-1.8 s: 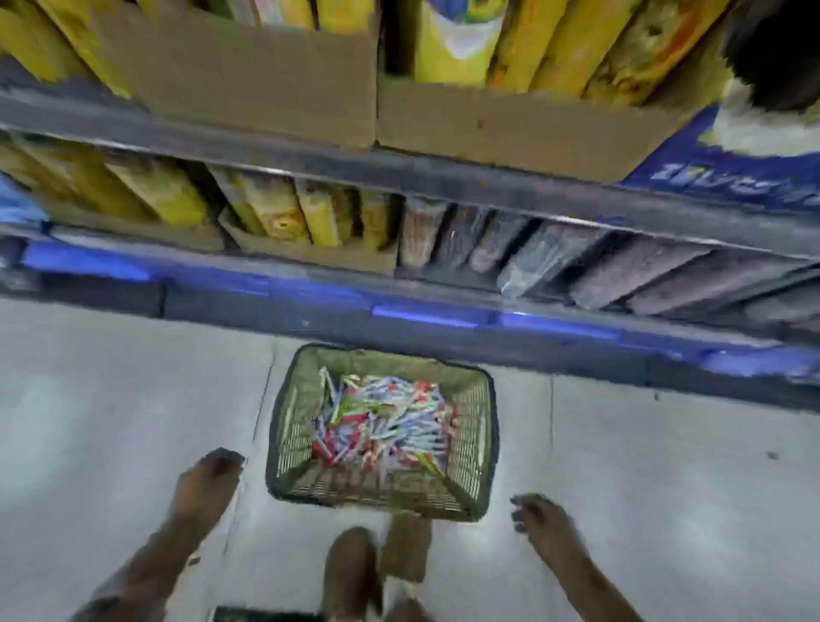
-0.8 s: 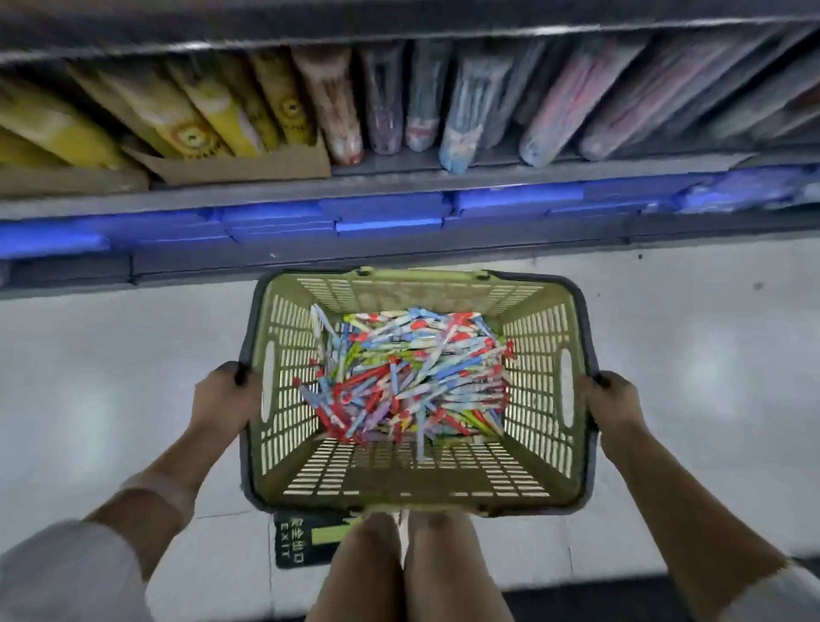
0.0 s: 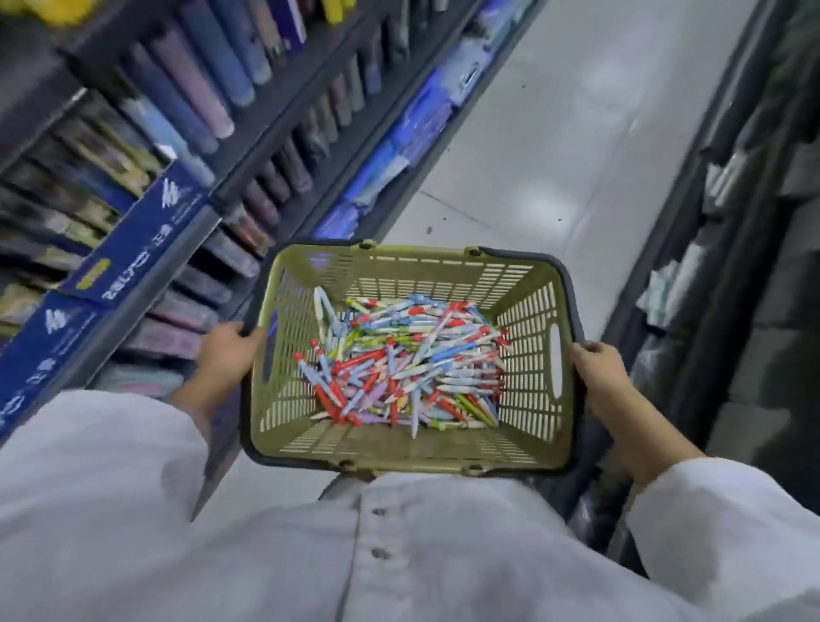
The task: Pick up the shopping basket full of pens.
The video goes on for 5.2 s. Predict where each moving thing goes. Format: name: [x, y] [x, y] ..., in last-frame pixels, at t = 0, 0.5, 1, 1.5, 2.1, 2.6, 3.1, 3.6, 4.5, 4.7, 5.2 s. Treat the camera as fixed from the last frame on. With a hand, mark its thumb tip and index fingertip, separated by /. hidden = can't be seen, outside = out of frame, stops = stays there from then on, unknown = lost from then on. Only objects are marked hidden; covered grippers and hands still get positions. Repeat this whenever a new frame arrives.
green shopping basket of pens: [413, 359] [531, 115] outside outside outside outside outside outside outside outside outside
left hand: [262, 326]/[257, 344] [413, 59]/[403, 76] outside outside outside outside outside outside outside outside outside
right hand: [570, 347]/[565, 351] [675, 125]/[669, 133] outside outside outside outside outside outside outside outside outside

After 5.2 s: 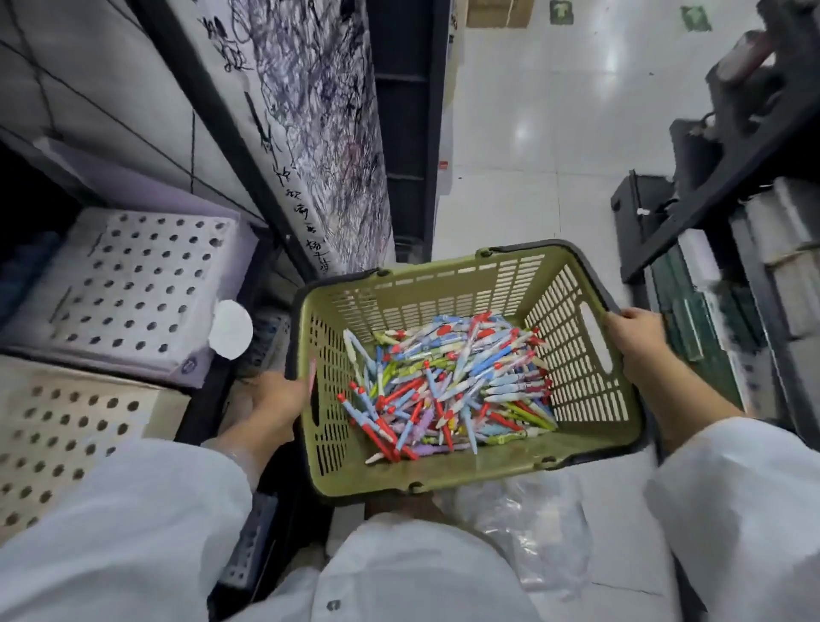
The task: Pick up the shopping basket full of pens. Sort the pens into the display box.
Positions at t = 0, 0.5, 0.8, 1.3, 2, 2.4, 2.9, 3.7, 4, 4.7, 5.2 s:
green shopping basket of pens: [466, 372] [444, 317] [427, 313] stops
left hand: [316, 359]/[311, 379] [329, 350]/[325, 351] [315, 365]/[313, 366] [340, 342]/[332, 319] [366, 339]/[371, 337] [369, 336]/[376, 336] [390, 306]/[344, 254] [396, 327]/[357, 298] [415, 333]/[389, 313] [424, 321]/[397, 310] [411, 332]/[417, 333]
right hand: [603, 317]/[598, 322] [539, 241]/[540, 251] [504, 223]/[502, 229] [444, 289]/[429, 272] [440, 313]/[415, 294] [419, 299]/[410, 282] [349, 261]/[345, 259] [354, 301]/[352, 317] [376, 310]/[379, 326] [405, 293]/[397, 311] [399, 326]/[377, 326]

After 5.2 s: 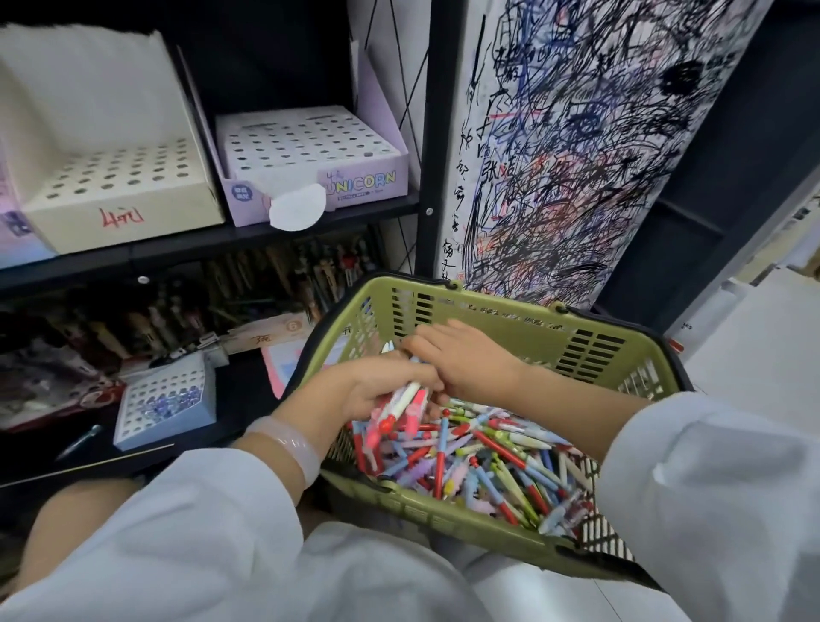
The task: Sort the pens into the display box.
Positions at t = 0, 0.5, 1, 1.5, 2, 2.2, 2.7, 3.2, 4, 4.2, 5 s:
pale blue pen with coral top: hidden hidden [288, 263] [138, 189] outside outside outside outside outside stops
pale blue pen with coral top: hidden hidden [195, 188] outside outside outside outside outside outside outside outside
blue and white pen with red ball top: hidden hidden hidden [105, 191] outside outside outside outside outside outside outside
left hand: [436, 391]/[439, 397] [396, 336]/[401, 303] [260, 188]/[281, 200] [99, 137]/[115, 147] outside outside outside outside outside outside outside
right hand: [436, 379]/[414, 350] [396, 344]/[370, 325] [234, 272]/[243, 299] [34, 197]/[35, 220] outside outside outside outside outside outside outside

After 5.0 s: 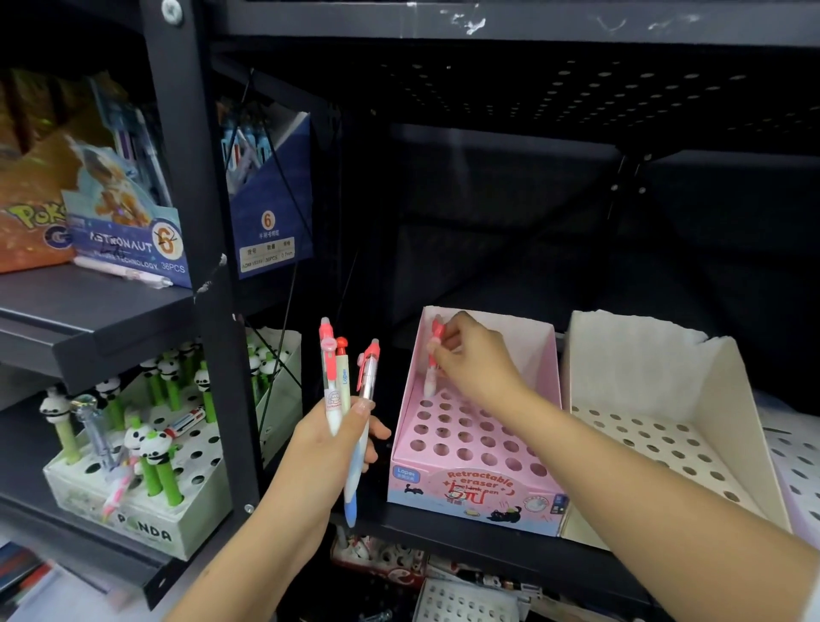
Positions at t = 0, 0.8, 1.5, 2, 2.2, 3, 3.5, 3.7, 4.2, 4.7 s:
pale blue pen with coral top: [363, 417] [448, 342] hidden hidden hidden hidden hidden hidden hidden hidden
pale blue pen with coral top: [331, 378] [327, 379] [366, 378] [456, 327] [434, 363] [423, 380] stops
blue and white pen with red ball top: [346, 430] [343, 436] [375, 402] [329, 452] [339, 450] [544, 345] [602, 353] [583, 369] stops
left hand: [360, 397]/[379, 415] [348, 390]/[354, 410] [374, 402]/[379, 421] [337, 426]/[349, 425] [346, 424]/[357, 427] [504, 404]/[497, 362] [527, 419]/[545, 389] [531, 422]/[549, 392] outside outside
right hand: [429, 336]/[436, 337] [455, 300]/[451, 302] [376, 322]/[374, 328] [476, 270]/[473, 271] [430, 323]/[439, 318] [551, 311]/[545, 337] [605, 331]/[605, 343] [579, 368]/[583, 382] outside outside

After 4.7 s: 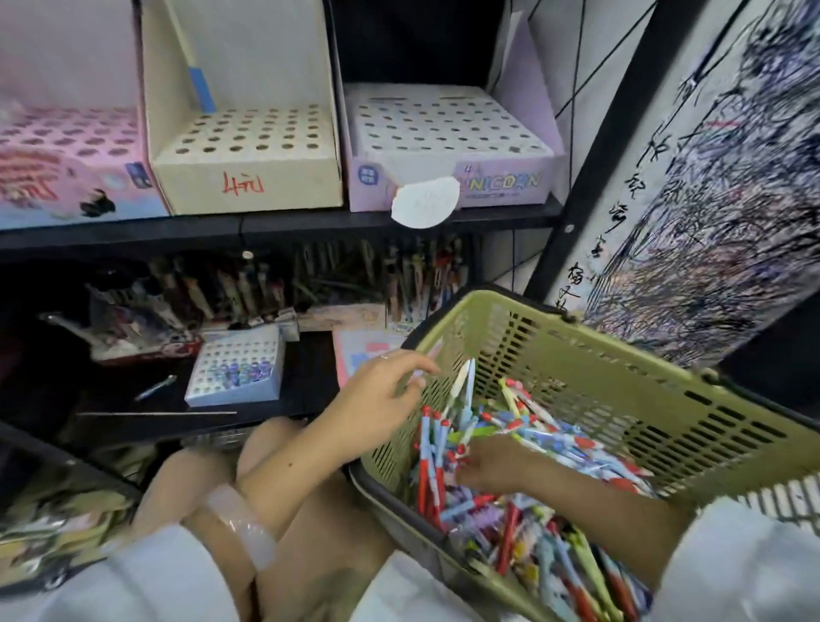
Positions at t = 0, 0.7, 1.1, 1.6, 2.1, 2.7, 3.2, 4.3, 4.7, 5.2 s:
purple unicorn pen: hidden hidden hidden hidden [560, 372] [552, 351] [525, 355] [462, 178] outside [352, 45]
pink unicorn pen with yellow mane: hidden hidden hidden hidden [521, 323] [515, 307] [489, 276] [447, 108] [287, 14] [260, 17]
purple unicorn pen: hidden hidden hidden hidden hidden hidden hidden [411, 160] [259, 72] [238, 70]
bunch of red-and-blue and purple pens: hidden hidden hidden [484, 476] [535, 398] [519, 385] [502, 367] [388, 213] [247, 121] [228, 119]
left hand: [427, 374]/[450, 372] [425, 380]/[448, 383] [425, 380]/[446, 383] [422, 378]/[445, 380] [502, 379]/[486, 340] [553, 355]/[530, 320] [535, 334]/[545, 311] [448, 202]/[438, 174] [301, 85]/[287, 68] [280, 85]/[271, 76]
right hand: [453, 473]/[486, 483] [465, 509]/[463, 449] [461, 510]/[455, 453] [491, 488]/[485, 448] [508, 384]/[504, 380] [520, 313]/[473, 319] [509, 284]/[459, 300] [488, 119]/[475, 124] outside [358, 40]/[363, 43]

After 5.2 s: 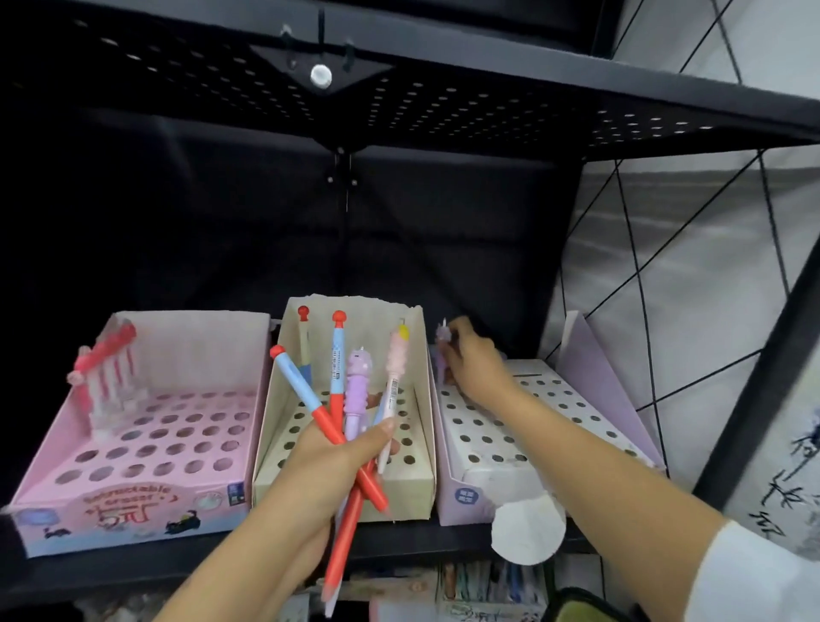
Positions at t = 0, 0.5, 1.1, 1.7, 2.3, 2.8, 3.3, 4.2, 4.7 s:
pink unicorn pen with yellow mane: [393, 385] [431, 367] [494, 335] [508, 333] [496, 357] stops
purple unicorn pen: [356, 404] [382, 400] [377, 395] [374, 405] [372, 415] [373, 429] [501, 321] [462, 355] [462, 355]
bunch of red-and-blue and purple pens: [340, 449] [367, 442] [365, 438] [365, 446] [368, 459] [367, 469] [355, 472] [360, 477] [353, 466]
left hand: [392, 419]/[383, 406] [408, 415]/[404, 407] [401, 409]/[404, 409] [402, 418]/[403, 421] [404, 424]/[407, 424] [405, 431]/[408, 424] [387, 440]/[393, 437] [393, 446]/[398, 444] [377, 427]/[381, 422]
right hand: [442, 339]/[445, 338] [440, 331]/[429, 351] [493, 319]/[501, 327] [509, 314]/[517, 322] [494, 347]/[500, 358] [362, 391]/[364, 404] [505, 289]/[512, 295] [500, 335]/[498, 342] [368, 419]/[367, 429]

